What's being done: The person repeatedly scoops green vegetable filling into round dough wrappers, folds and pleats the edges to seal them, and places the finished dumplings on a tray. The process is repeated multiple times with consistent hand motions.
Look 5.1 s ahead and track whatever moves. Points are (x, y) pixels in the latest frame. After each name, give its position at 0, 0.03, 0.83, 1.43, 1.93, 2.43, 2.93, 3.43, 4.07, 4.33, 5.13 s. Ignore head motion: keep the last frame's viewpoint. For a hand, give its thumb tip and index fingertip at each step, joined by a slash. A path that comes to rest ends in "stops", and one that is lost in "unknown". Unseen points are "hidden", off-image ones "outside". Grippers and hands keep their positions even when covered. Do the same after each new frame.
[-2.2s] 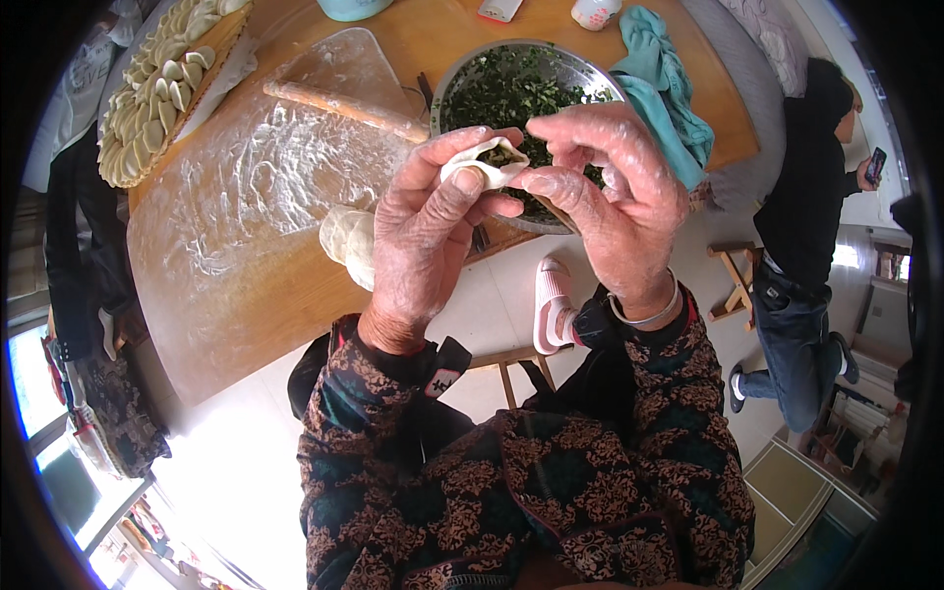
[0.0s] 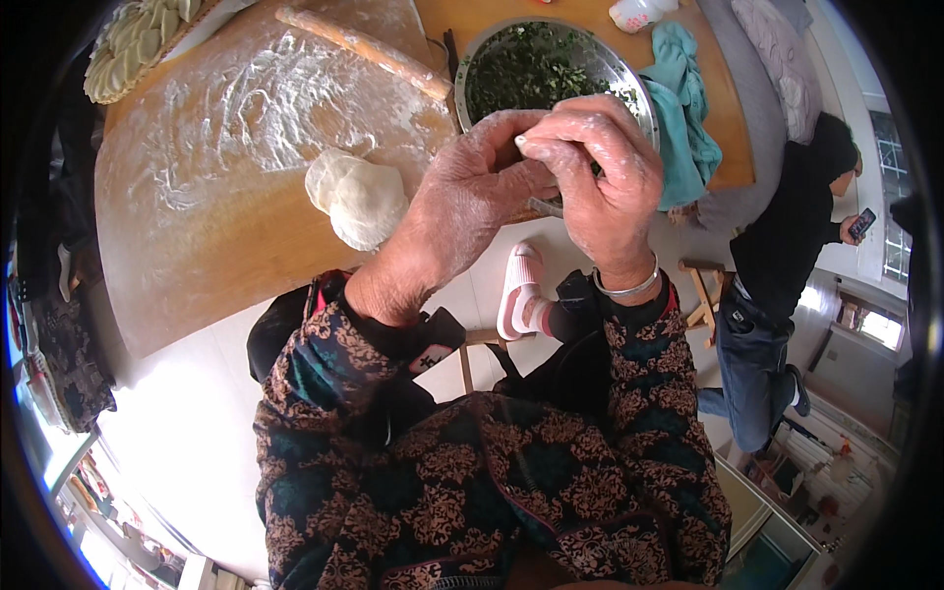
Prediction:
white dumpling with green filling: (524, 146) (527, 145) (533, 145) (539, 145) (557, 145) (564, 139) (570, 136) (518, 130) (331, 130) outside outside
left hand: (555, 163)/(560, 130) (555, 161)/(561, 130) (555, 148)/(561, 112) (552, 147)/(558, 114) (559, 155)/(564, 111) (557, 161)/(561, 105) (553, 175)/(552, 101) (534, 152)/(526, 108) (278, 88)/(389, 54) (197, 123)/(271, 57) (146, 183)/(188, 121)
right hand: (526, 148)/(530, 120) (527, 149)/(530, 118) (522, 150)/(522, 111) (525, 148)/(521, 134) (538, 144)/(526, 121) (534, 139)/(525, 113) (554, 159)/(581, 125) (522, 147)/(534, 104) (400, 111)/(354, 88) outside outside

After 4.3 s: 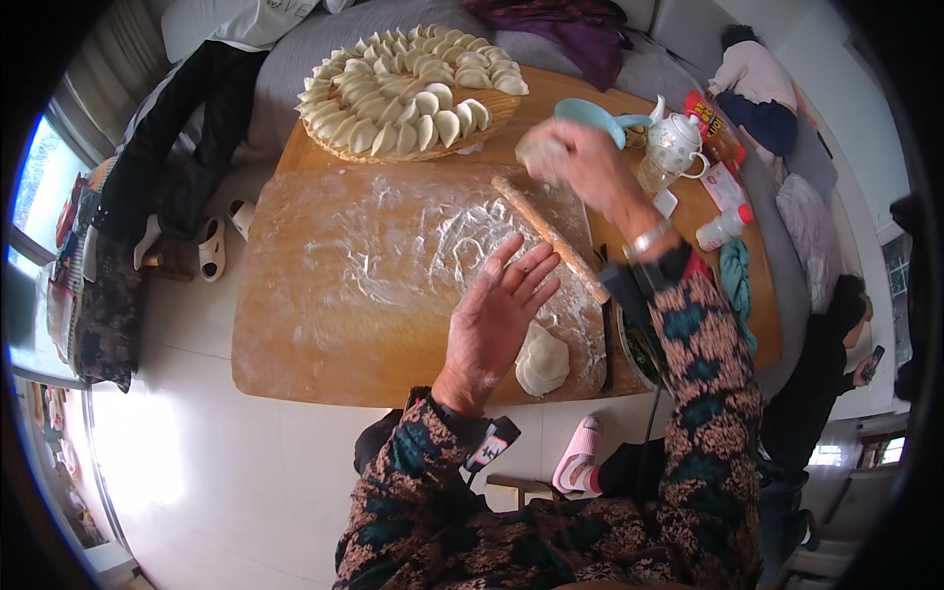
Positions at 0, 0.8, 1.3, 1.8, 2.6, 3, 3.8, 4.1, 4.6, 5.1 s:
white dumpling with green filling: (543, 153) (468, 82) (508, 86) (508, 86) hidden hidden hidden hidden hidden hidden
round dough wrapper / dumpling: (543, 361) (543, 361) (543, 361) (543, 361) (542, 372) (583, 319) (630, 310) (619, 333) (567, 304) (571, 323)
small wooden spatula: hidden hidden hidden (650, 358) (650, 358) hidden hidden hidden (633, 347) (657, 309)
left hand: (484, 261)/(527, 237) (414, 273)/(446, 244) (388, 253)/(405, 228) (454, 260)/(466, 246) (515, 276)/(527, 265) (572, 299)/(580, 299) (624, 300)/(634, 292) (617, 304)/(629, 303) (563, 286)/(571, 273) (569, 306)/(574, 299)
right hand: (531, 164)/(533, 154) (464, 81)/(464, 80) (536, 288)/(528, 274) (544, 339)/(537, 329) (553, 356)/(563, 343) (589, 309)/(588, 289) (632, 316)/(624, 311) (616, 347)/(610, 347) (642, 372)/(648, 360) (667, 323)/(667, 315)

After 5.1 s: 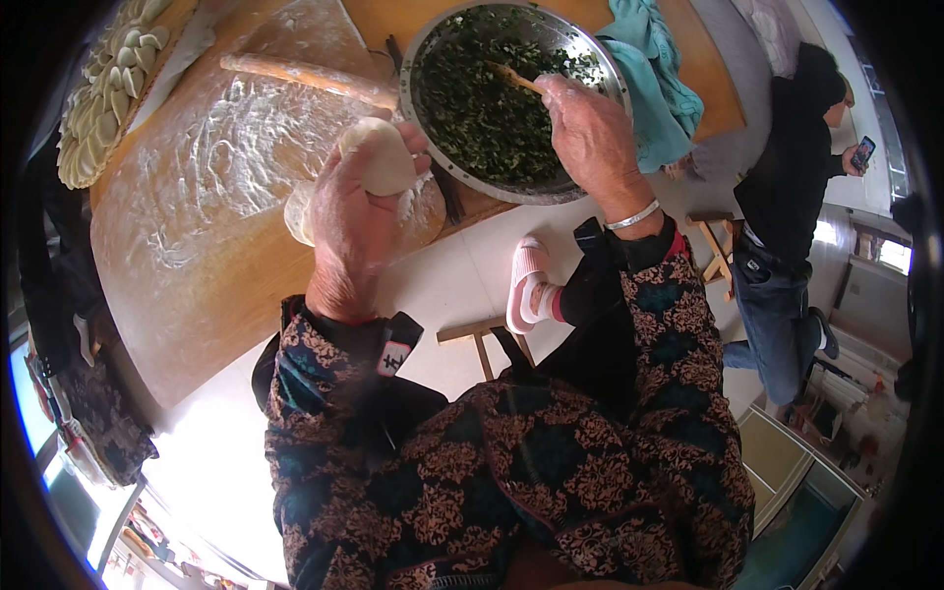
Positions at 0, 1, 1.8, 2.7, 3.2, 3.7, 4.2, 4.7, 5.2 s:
round dough wrapper / dumpling: (378, 156) (381, 126) (399, 102) (351, 113) (348, 114) (388, 97) (368, 99) (376, 99) (378, 104)
small wooden spatula: (521, 81) (521, 90) (442, 120) (495, 111) (505, 97) (453, 98) (416, 111) (421, 90) (412, 118)
left hand: (363, 136)/(383, 120) (367, 102)/(392, 87) (335, 75)/(400, 65) (288, 94)/(346, 76) (291, 98)/(347, 77) (310, 81)/(386, 56) (291, 83)/(371, 53) (290, 84)/(377, 52) (289, 83)/(380, 57)
right hand: (548, 95)/(544, 85) (555, 91)/(535, 91) (503, 172)/(467, 129) (524, 115)/(512, 111) (552, 96)/(532, 98) (503, 124)/(485, 90) (495, 154)/(455, 115) (495, 146)/(459, 101) (489, 156)/(438, 120)

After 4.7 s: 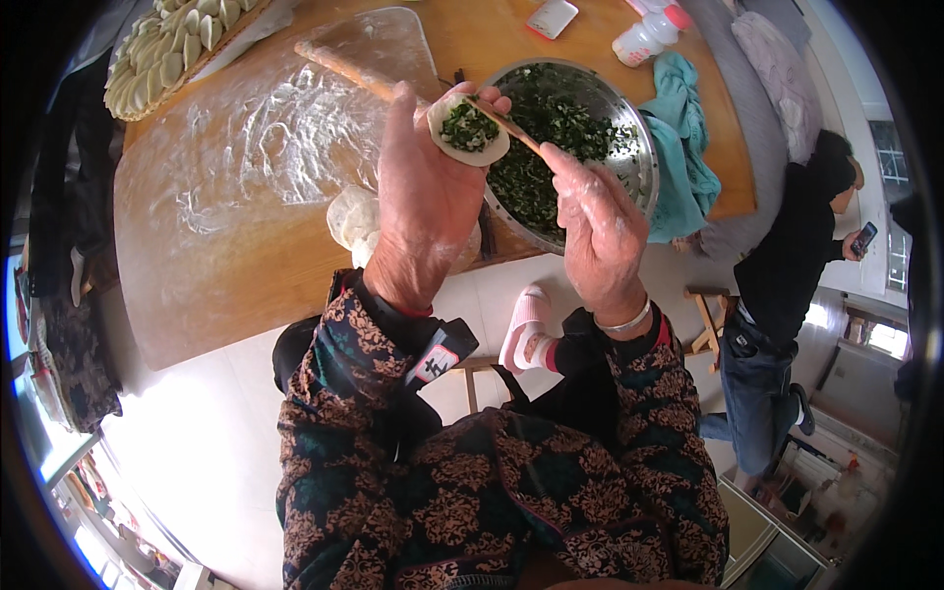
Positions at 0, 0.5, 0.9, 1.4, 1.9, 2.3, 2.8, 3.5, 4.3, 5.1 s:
round dough wrapper / dumpling: (469, 128) (470, 133) (462, 135) (469, 146) (507, 182) (533, 210) (533, 209) (533, 179) (531, 173) (518, 178)
small wooden spatula: (519, 134) (507, 157) (541, 153) (537, 205) (553, 252) stops
left hand: (393, 89)/(474, 85) (392, 88)/(475, 90) (388, 85)/(467, 83) (403, 85)/(484, 87) (491, 124)/(545, 138) (548, 189)/(572, 155) (569, 248)/(577, 149) (532, 191)/(552, 144) (522, 183)/(544, 141) (542, 200)/(533, 124)
right hand: (560, 197)/(546, 152) (553, 204)/(526, 164) (582, 200)/(570, 167) (528, 272)/(538, 227) (537, 217)/(529, 203) (550, 194)/(560, 190) (548, 212)/(556, 184) (623, 192)/(641, 152) (545, 185)/(564, 157) (552, 169)/(554, 160)

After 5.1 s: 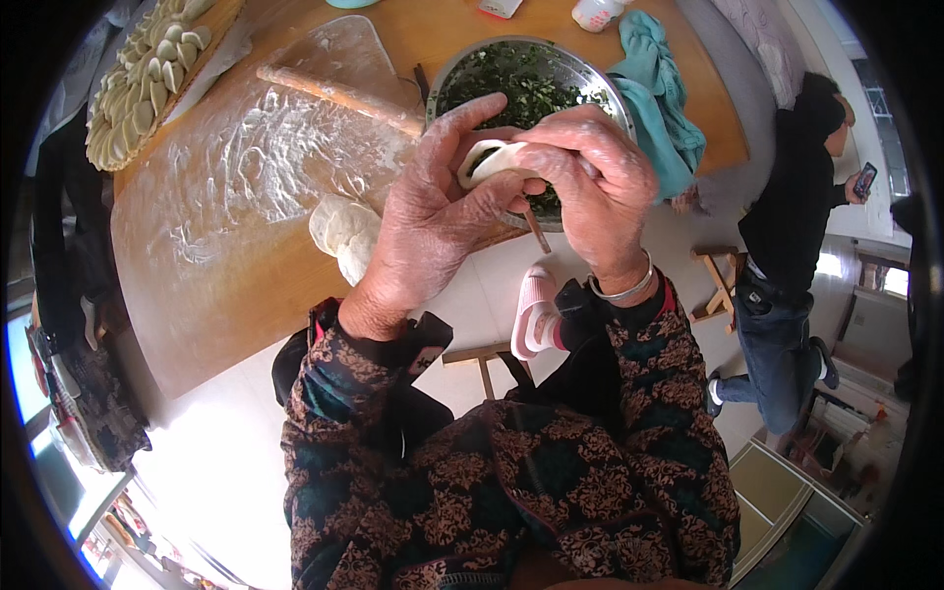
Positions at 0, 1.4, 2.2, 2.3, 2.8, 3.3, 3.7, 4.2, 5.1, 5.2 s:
round dough wrapper / dumpling: (493, 161) hidden hidden hidden (498, 172) (512, 162) (494, 177) (492, 176) (331, 196) (316, 196)
left hand: (518, 178)/(501, 106) (531, 191)/(533, 154) (529, 172)/(532, 131) (529, 171)/(530, 131) (527, 172)/(532, 137) (525, 173)/(530, 136) (523, 172)/(521, 138) (523, 184)/(514, 127) (227, 173)/(368, 138) (212, 177)/(347, 136)
right hand: (524, 146)/(524, 138) (489, 193)/(476, 170) (498, 171)/(493, 146) (492, 167)/(488, 154) (504, 167)/(497, 156) (506, 159)/(501, 151) (497, 184)/(484, 155) (504, 190)/(482, 153) (363, 168)/(329, 143) (340, 170)/(308, 155)

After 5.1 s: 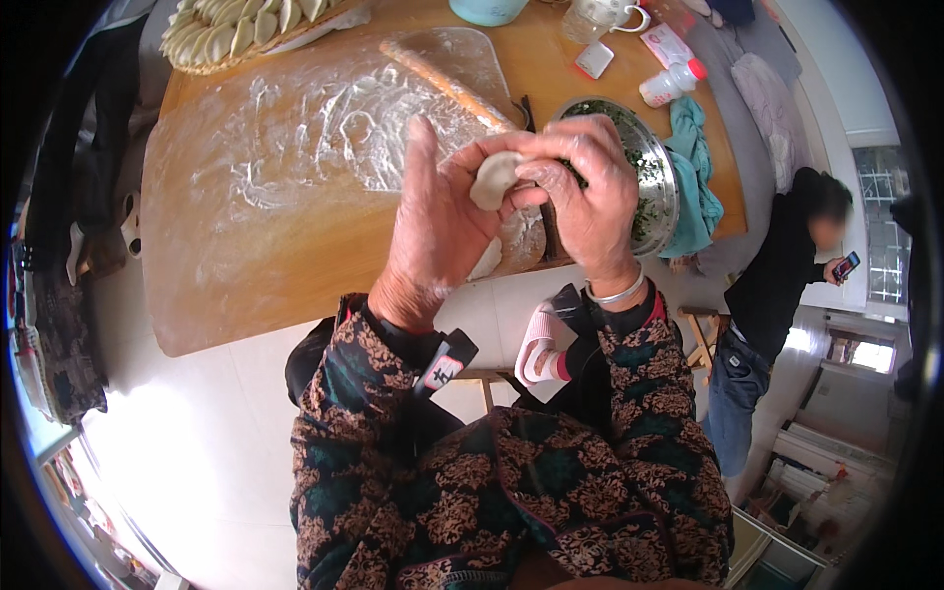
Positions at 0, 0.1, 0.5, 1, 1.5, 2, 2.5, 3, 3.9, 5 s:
round dough wrapper / dumpling: (497, 178) (485, 173) (456, 167) (407, 23) outside hidden hidden hidden hidden hidden
round dough wrapper: (484, 257) (484, 257) (484, 257) (484, 257) (484, 257) (484, 257) (464, 252) (448, 167) (440, 174) (452, 181)
small wooden spatula: (618, 245) (618, 245) (618, 245) (618, 245) (618, 245) (618, 245) (618, 245) (605, 225) (580, 189) (552, 207)
left hand: (396, 116)/(528, 144) (380, 112)/(517, 135) (356, 110)/(489, 124) (305, 117)/(387, 92) (248, 153)/(296, 112) (259, 134)/(292, 100) (378, 111)/(401, 100) (392, 114)/(462, 123) (432, 150)/(451, 141) (445, 159)/(469, 153)
right hand: (532, 166)/(527, 135) (511, 160)/(500, 136) (474, 152)/(464, 136) (389, 34)/(392, 24) outside (409, 52)/(426, 54) (476, 237)/(475, 221) (514, 150)/(521, 126) (595, 195)/(594, 198) (563, 205)/(560, 206)

